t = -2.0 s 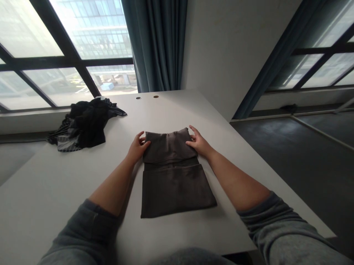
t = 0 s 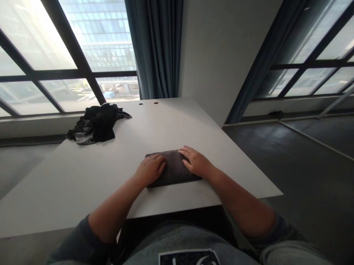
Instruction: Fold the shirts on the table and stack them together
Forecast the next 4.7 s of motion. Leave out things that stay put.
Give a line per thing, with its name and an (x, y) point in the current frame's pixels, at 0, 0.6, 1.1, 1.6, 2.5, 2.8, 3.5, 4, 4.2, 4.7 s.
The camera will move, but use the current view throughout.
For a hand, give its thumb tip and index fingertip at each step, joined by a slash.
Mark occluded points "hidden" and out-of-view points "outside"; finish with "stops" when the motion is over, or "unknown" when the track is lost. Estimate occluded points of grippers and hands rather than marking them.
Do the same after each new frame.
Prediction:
brown-gray shirt: (173, 166) (171, 167) (171, 168) (171, 168) (168, 166) (168, 166) (168, 130) (185, 120) (190, 116) (189, 116)
left hand: (164, 166)/(166, 162) (168, 169)/(165, 157) (152, 162)/(145, 154) (150, 158)/(144, 149) (143, 155)/(141, 150) (147, 158)/(143, 151) (148, 147)/(146, 142) (150, 151)/(150, 147) (150, 151)/(151, 147) (150, 152)/(152, 149)
right hand: (185, 162)/(178, 154) (176, 165)/(180, 153) (187, 160)/(194, 153) (190, 157)/(190, 153) (183, 168)/(180, 153) (184, 167)/(181, 150) (179, 129)/(179, 120) unknown

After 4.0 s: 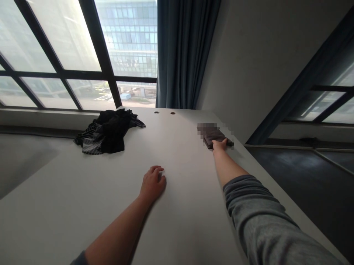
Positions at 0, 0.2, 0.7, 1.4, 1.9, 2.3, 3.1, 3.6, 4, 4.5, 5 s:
brown-gray shirt: (207, 139) (213, 136) (214, 137) (214, 132) (215, 130) stops
black collared shirt: (112, 132) (112, 132) (112, 132) (112, 132) (112, 132) (112, 132) (112, 131) (117, 133) (125, 140) (148, 168) (151, 170)
left hand: (162, 176)/(163, 170) (162, 177)/(163, 171) (162, 178)/(164, 174) (163, 180)/(165, 176) (163, 181)/(166, 176) (160, 176)/(163, 173) (119, 148)/(118, 146) (131, 150)/(134, 149) (158, 164)/(163, 162) (169, 187)/(171, 180) (135, 176)/(136, 173)

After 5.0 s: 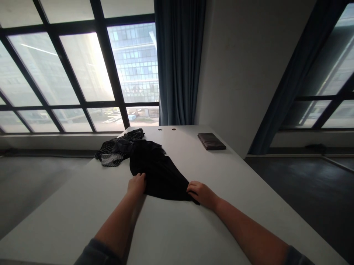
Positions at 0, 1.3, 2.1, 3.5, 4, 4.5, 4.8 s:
black collared shirt: (157, 174) (173, 216) (188, 224) stops
left hand: (145, 180)/(145, 179) (158, 167)/(156, 163) (180, 182)/(178, 176) (179, 182)/(178, 179) stops
right hand: (189, 193)/(186, 195) (165, 168)/(162, 167) (185, 183)/(183, 184) (184, 181)/(181, 180) (184, 181)/(181, 179) (183, 184)/(181, 180) (182, 184)/(180, 180)

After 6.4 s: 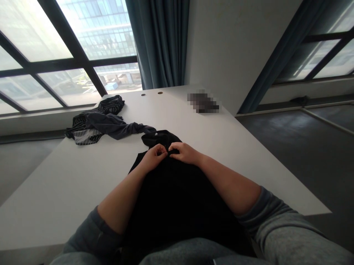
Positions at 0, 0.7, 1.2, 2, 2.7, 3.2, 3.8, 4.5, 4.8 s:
black collared shirt: (174, 196) (174, 196) (174, 195) (172, 194) (164, 191) (163, 189) (172, 194) stops
slate-gray shirt: (109, 124) (109, 124) (109, 124) (109, 126) (106, 113) (96, 123) (94, 125) stops
left hand: (167, 153)/(165, 154) (168, 154)/(167, 151) (165, 150)/(164, 149) (146, 140)/(146, 134) (95, 112)/(89, 108) (101, 133)/(96, 134) (168, 149)/(164, 146) (166, 147)/(167, 144) (171, 149)/(171, 144)
right hand: (171, 156)/(169, 154) (170, 153)/(169, 151) (178, 151)/(173, 148) (176, 152)/(173, 150) (177, 152)/(172, 149) (177, 152)/(171, 147) (176, 154)/(175, 153) (173, 148)/(170, 150) (172, 147)/(170, 147)

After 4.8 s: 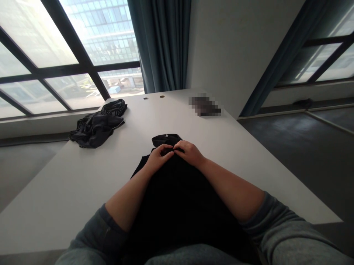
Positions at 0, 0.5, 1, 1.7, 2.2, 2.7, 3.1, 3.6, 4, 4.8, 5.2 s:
left hand: (173, 152)/(173, 148) (171, 153)/(172, 150) (172, 154)/(172, 151) (171, 153)/(168, 152) (171, 152)/(169, 151) (170, 154)/(169, 152) (170, 155)/(170, 154) (168, 155)/(169, 155) (169, 153)/(170, 153) stops

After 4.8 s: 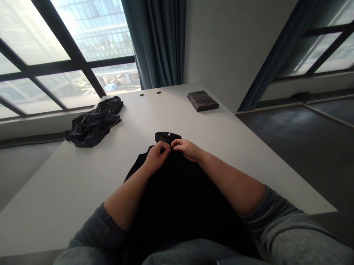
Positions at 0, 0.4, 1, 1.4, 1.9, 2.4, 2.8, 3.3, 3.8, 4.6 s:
right hand: (173, 149)/(171, 147) (170, 146)/(172, 145) (170, 147)/(170, 149) (170, 149)/(170, 150) (174, 148)/(170, 144) (178, 145)/(174, 145) (174, 148)/(170, 149) (174, 148)/(172, 147) (175, 145)/(171, 146) (170, 152)/(166, 156)

